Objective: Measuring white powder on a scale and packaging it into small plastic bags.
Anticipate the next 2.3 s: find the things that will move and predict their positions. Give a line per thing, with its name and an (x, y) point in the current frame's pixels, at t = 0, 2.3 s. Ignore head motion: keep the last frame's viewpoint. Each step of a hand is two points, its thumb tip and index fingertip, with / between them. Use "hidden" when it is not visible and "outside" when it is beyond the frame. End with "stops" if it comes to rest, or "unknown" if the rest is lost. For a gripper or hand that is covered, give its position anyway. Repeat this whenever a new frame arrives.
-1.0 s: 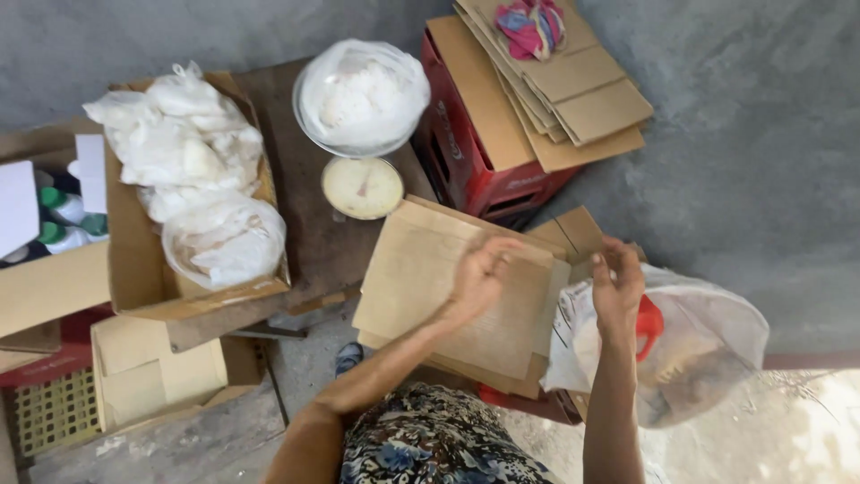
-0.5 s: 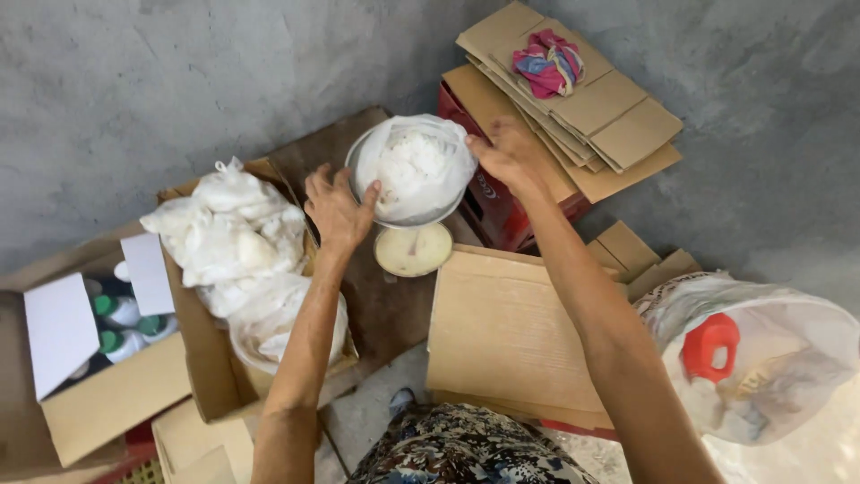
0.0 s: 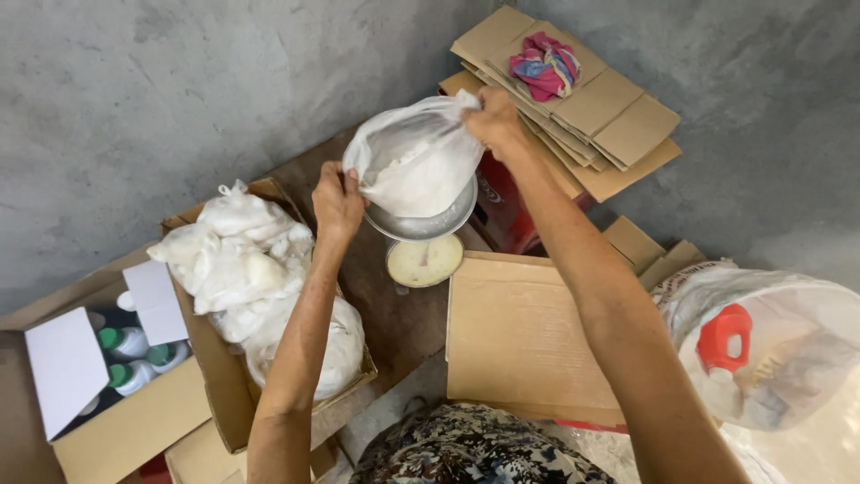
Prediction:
plastic bag of white powder: (417, 161) (407, 125)
left hand: (355, 172)/(350, 173) (420, 187)/(378, 110)
right hand: (463, 119)/(467, 112) (352, 3)/(363, 15)

